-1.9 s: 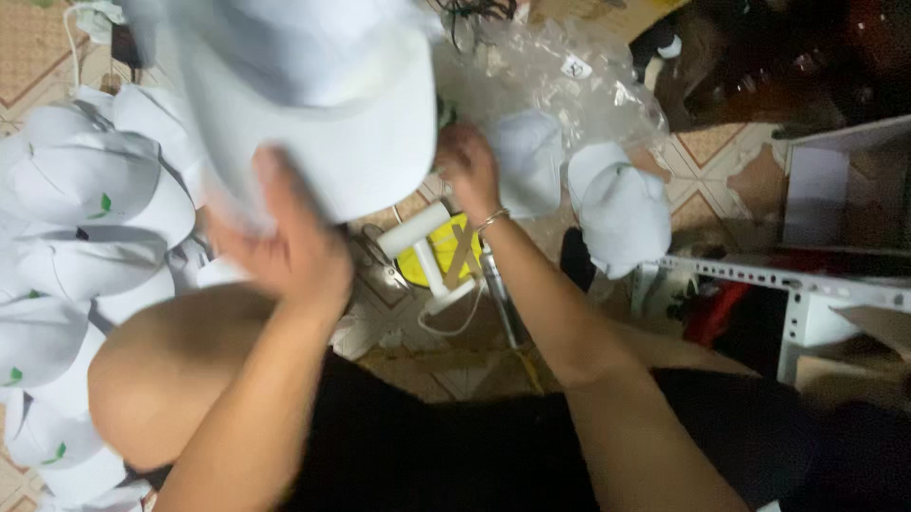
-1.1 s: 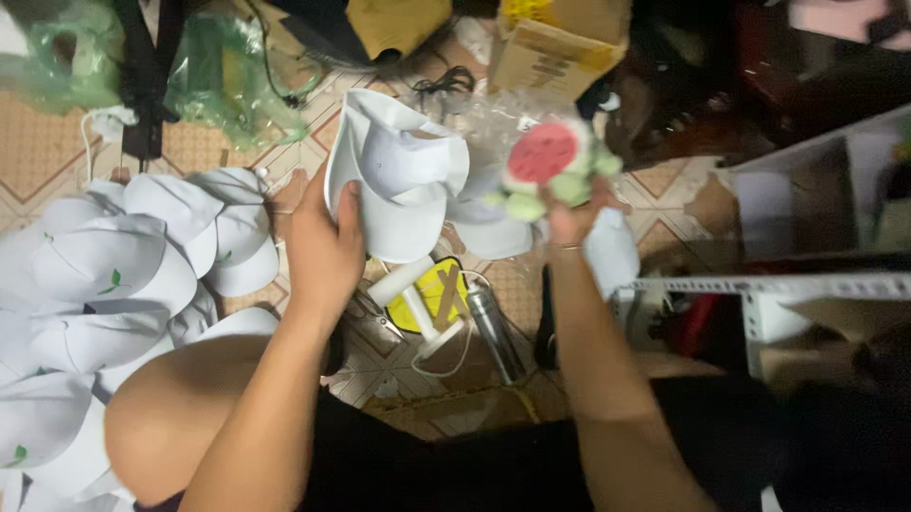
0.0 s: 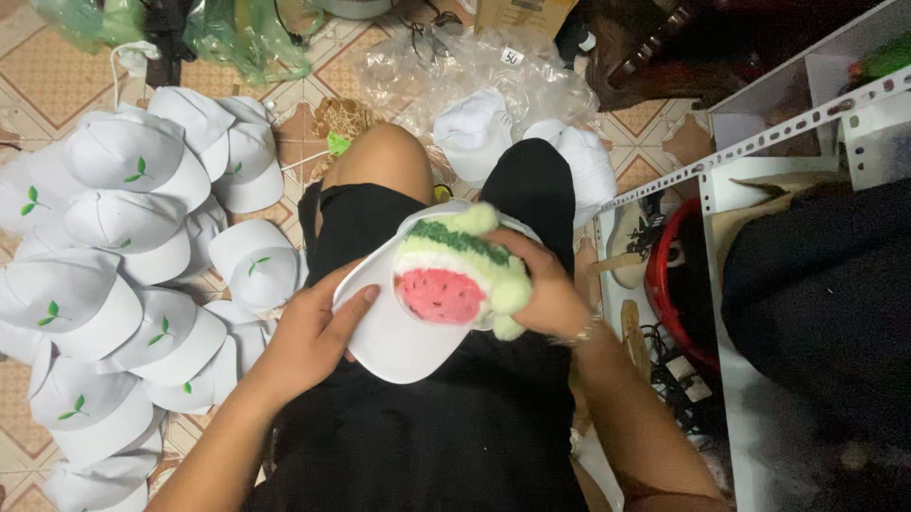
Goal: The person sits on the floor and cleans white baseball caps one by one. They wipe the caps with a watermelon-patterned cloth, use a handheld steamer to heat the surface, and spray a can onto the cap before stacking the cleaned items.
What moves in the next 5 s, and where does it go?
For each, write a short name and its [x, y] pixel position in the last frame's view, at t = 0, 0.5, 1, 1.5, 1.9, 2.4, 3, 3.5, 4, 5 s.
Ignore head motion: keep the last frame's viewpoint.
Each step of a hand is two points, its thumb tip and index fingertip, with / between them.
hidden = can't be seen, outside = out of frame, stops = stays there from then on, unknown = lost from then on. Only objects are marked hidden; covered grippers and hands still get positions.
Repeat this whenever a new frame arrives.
white baseball cap with sprout logo: [406, 310] [401, 316] [400, 311] [405, 312] [396, 277] [177, 88] [183, 69] [307, 72] [411, 363] [409, 313]
watermelon plush toy: [455, 274] [457, 278] [439, 274] [466, 278] [458, 233] [150, 62] [154, 30] [332, 22] hidden hidden
green and brown patterned cloth: [342, 125] [342, 125] [342, 125] [342, 125] [342, 125] [342, 125] [345, 130] [487, 47] [461, 330] [459, 294]
left hand: [371, 295]/[382, 268] [369, 305]/[383, 269] [371, 309]/[381, 261] [372, 312]/[384, 265] [360, 253]/[363, 225] [174, 96]/[153, 99] [172, 85]/[146, 89] [266, 66]/[274, 63] [391, 301]/[404, 274] [392, 301]/[397, 268]
right hand: [474, 296]/[481, 225] [481, 265]/[474, 240] [474, 263]/[458, 220] [508, 272]/[504, 257] [515, 243]/[515, 227] [394, 177]/[390, 169] [358, 155]/[362, 150] [558, 73]/[533, 49] [437, 317]/[467, 256] [443, 321]/[438, 285]

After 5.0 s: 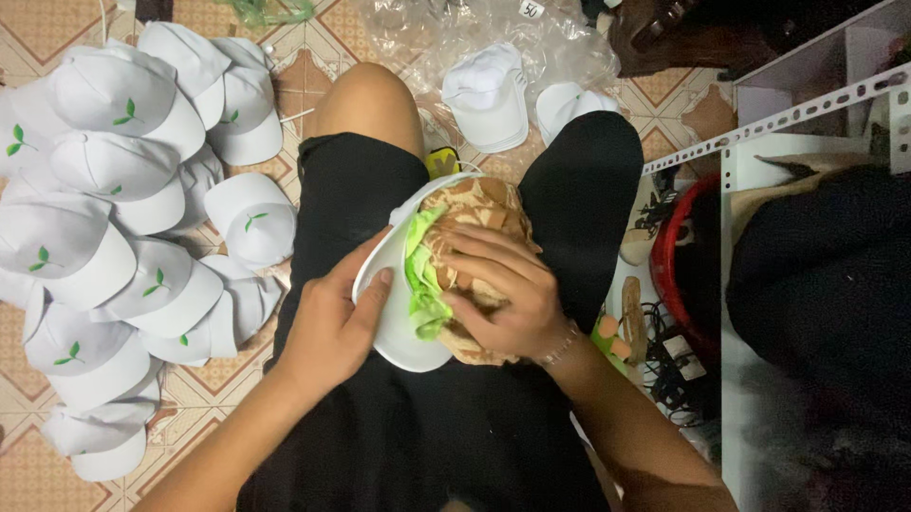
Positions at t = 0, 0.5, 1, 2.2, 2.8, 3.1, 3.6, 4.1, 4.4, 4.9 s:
white baseball cap with sprout logo: [406, 284] [407, 277] [403, 283] [414, 266] [407, 270] [406, 276] [462, 239] [478, 240] [477, 242] [508, 199]
green and brown patterned cloth: [467, 263] [477, 242] [471, 269] [470, 274] [448, 262] [452, 265] hidden hidden hidden [497, 210]
left hand: [387, 271]/[394, 235] [390, 279]/[401, 249] [392, 277]/[401, 235] [438, 319]/[430, 277] [405, 325]/[407, 276] [400, 336]/[406, 328] [474, 351]/[496, 260] [449, 330]/[468, 239] [446, 328]/[476, 246] [436, 263]/[472, 202]
right hand: [443, 294]/[439, 255] [414, 289]/[411, 285] [471, 228]/[480, 226] [506, 301]/[496, 283] [454, 299]/[440, 285] [443, 311]/[427, 308] [453, 277]/[460, 257] [441, 275]/[442, 246] [462, 277]/[459, 251] [558, 214]/[523, 185]

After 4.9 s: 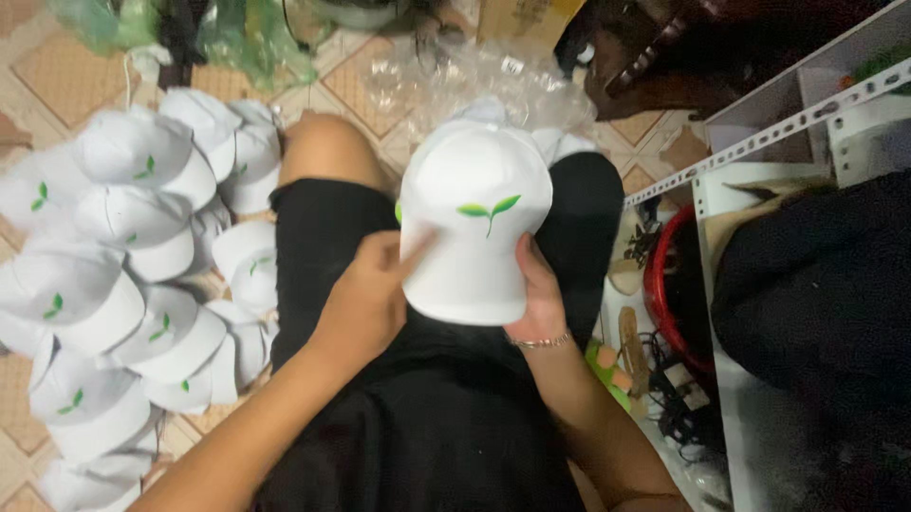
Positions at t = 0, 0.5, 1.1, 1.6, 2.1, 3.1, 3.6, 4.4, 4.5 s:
white baseball cap with sprout logo: [474, 220] [418, 60] [332, 10] outside outside [400, 37] [396, 35] stops
white handheld steamer: hidden [419, 228] [402, 234] [406, 221] [539, 84] [556, 81] [541, 81] [546, 83] [523, 103]
left hand: [409, 280]/[435, 222] [408, 133]/[409, 100] [313, 74]/[323, 42] [281, 35]/outside outside [315, 47]/[355, 30] [313, 47]/[354, 30] [324, 45]/[371, 26] [324, 44]/[372, 24]
right hand: [523, 233]/[492, 209] [479, 75]/[456, 57] [402, 254]/[415, 242] [400, 218]/[396, 217] [507, 99]/[509, 97] [529, 92]/[528, 94] [518, 88]/[518, 87] [518, 92]/[518, 94] [501, 111]/[500, 117]

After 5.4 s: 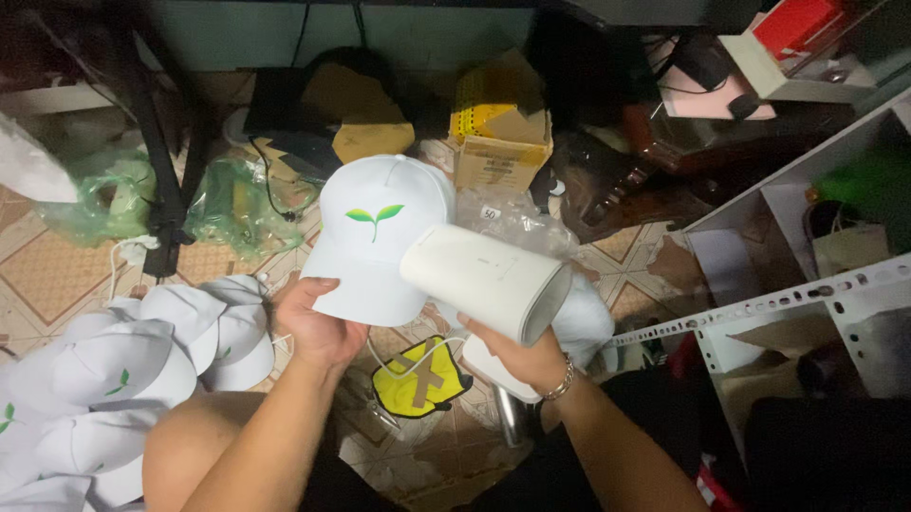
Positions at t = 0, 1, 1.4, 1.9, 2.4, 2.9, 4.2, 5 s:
white baseball cap with sprout logo: [379, 235] [396, 248] [393, 256] [389, 256] [396, 255] [408, 255] [397, 226] [399, 222]
watermelon plush toy: hidden hidden hidden hidden hidden [375, 198] [337, 196] [335, 200]
green and brown patterned cloth: hidden [339, 218] [342, 218] [343, 207] [353, 204] [383, 226] [362, 226] [371, 234]
white handheld steamer: [487, 294] [544, 254] [544, 256] [536, 270] [549, 256] [513, 277] [490, 273] [502, 262]
left hand: [325, 280]/[353, 235] [354, 296]/[379, 260] [346, 296]/[371, 261] [334, 302]/[359, 270] [349, 311]/[365, 299] [388, 321]/[404, 268] [418, 311]/[412, 273] [432, 313]/[426, 268]
right hand: [472, 312]/[475, 301] [508, 275]/[509, 284] [515, 285]/[521, 282] [521, 297]/[522, 291] [520, 290]/[524, 286] [496, 306]/[506, 300] [468, 295]/[468, 291] [473, 286]/[477, 284]

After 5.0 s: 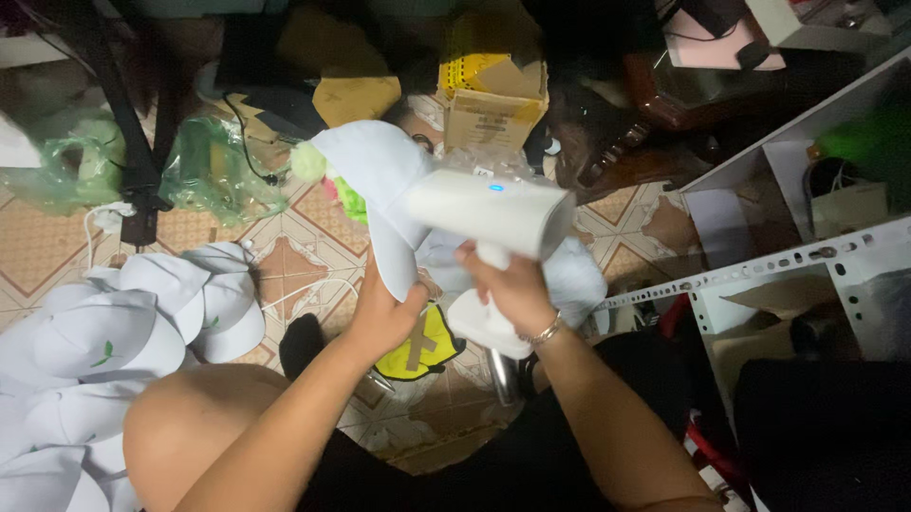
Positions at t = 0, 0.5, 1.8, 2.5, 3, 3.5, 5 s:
white baseball cap with sprout logo: [382, 188] [373, 185] [373, 184] [399, 179] [404, 189] [412, 184] [445, 256]
watermelon plush toy: [310, 164] [297, 156] hidden [352, 137] [356, 153] [364, 155] [421, 190]
green and brown patterned cloth: [352, 201] [336, 196] hidden [369, 170] [374, 181] [384, 181] [417, 225]
white handheld steamer: [491, 232] [500, 221] [487, 235] [483, 235] [493, 230] [505, 226] [528, 192]
left hand: [417, 285]/[412, 237] [401, 286]/[397, 246] [347, 260]/[360, 201] [396, 277]/[398, 202] [402, 283]/[400, 205] [393, 286]/[408, 212] [347, 327]/[416, 266]
right hand: [461, 257]/[465, 254] [466, 251]/[470, 248] [456, 258]/[461, 255] [475, 263]/[486, 226] [476, 257]/[484, 229] [481, 255]/[486, 245] [523, 236]/[521, 219]

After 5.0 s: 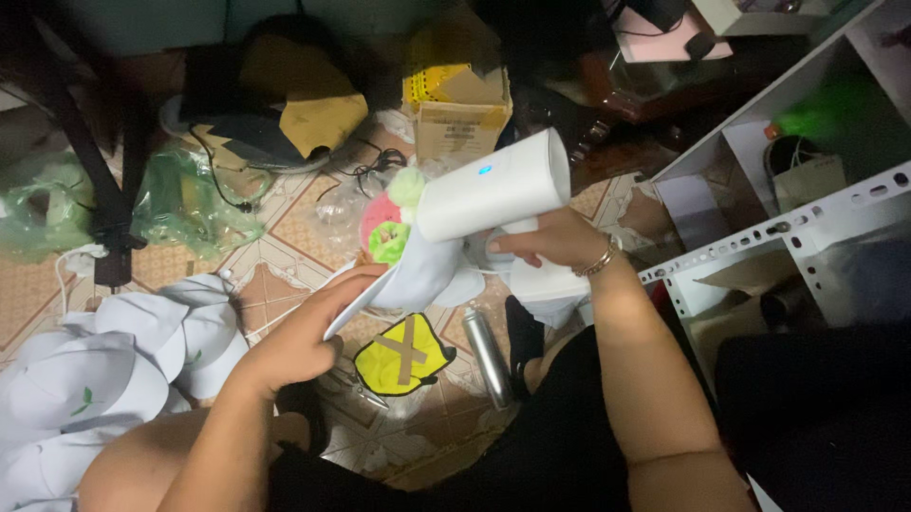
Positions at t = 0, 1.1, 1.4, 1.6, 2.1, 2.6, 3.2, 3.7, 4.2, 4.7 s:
white baseball cap with sprout logo: [420, 270] [370, 250] [348, 256] [341, 256] [334, 245] [333, 234] [325, 223] [323, 220] [328, 221] [336, 234]
watermelon plush toy: [390, 208] [356, 171] [343, 159] [345, 161] hidden hidden hidden hidden hidden hidden
green and brown patterned cloth: [389, 242] [330, 226] [301, 203] [295, 196] hidden hidden hidden hidden hidden hidden
white handheld steamer: [498, 199] [524, 188] [531, 187] [533, 211] [536, 193] [521, 194] [506, 210] [489, 236] [507, 227] [515, 217]
left hand: [327, 350]/[391, 282] [283, 354]/[314, 277] [253, 358]/[288, 304] [238, 336]/[283, 281] [228, 311]/[276, 249] [227, 300]/[283, 236] [233, 291]/[282, 234] [232, 288]/[283, 226] [237, 290]/[290, 225] [242, 292]/[294, 229]
right hand: [497, 243]/[495, 227] [519, 243]/[519, 236] [523, 244]/[527, 235] [531, 256]/[524, 233] [524, 246]/[531, 242] [500, 241]/[516, 246] [483, 246]/[486, 244] [470, 266]/[474, 263] [480, 258]/[486, 263] [486, 253]/[494, 252]

